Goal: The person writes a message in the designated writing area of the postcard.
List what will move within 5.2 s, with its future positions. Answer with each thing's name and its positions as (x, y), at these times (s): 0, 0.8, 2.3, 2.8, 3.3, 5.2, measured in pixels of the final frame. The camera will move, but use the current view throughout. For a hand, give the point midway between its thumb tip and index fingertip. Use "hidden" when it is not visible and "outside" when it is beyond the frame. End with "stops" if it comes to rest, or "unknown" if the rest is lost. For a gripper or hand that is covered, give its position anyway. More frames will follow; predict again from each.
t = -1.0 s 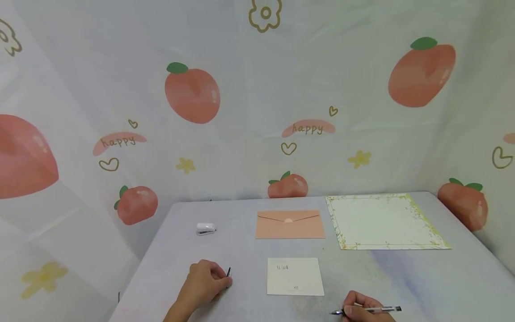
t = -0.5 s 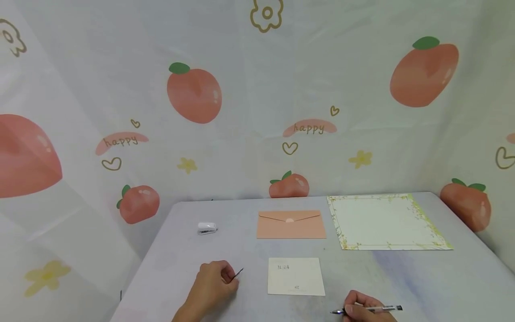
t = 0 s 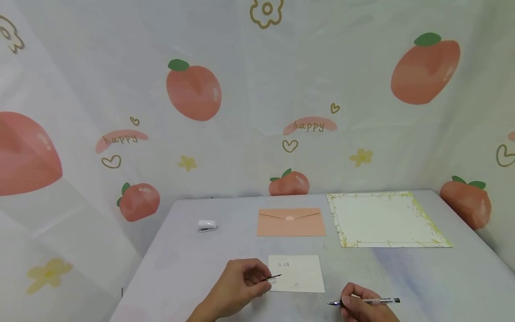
black and clear gel pen: (365, 301) (340, 274) (323, 283) (318, 287) (316, 289) (299, 301)
clear pen cap with black clip: (271, 279) (293, 272) (292, 283) (287, 287) (285, 289) (298, 280)
left hand: (269, 288) (290, 279) (293, 288) (289, 293) (287, 295) (301, 270)
right hand: (340, 302) (321, 275) (306, 284) (300, 289) (297, 291) (297, 315)

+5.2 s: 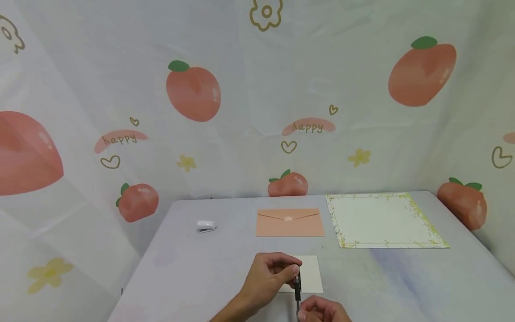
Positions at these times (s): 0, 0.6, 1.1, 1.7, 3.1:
black and clear gel pen: (298, 301) (301, 301) (303, 300) (320, 291) (336, 278)
clear pen cap with black clip: (297, 280) (300, 280) (302, 277) (317, 266) (330, 255)
left hand: (300, 270) (303, 270) (302, 272) (281, 277) (236, 281)
right hand: (296, 315) (298, 314) (303, 313) (322, 305) (336, 284)

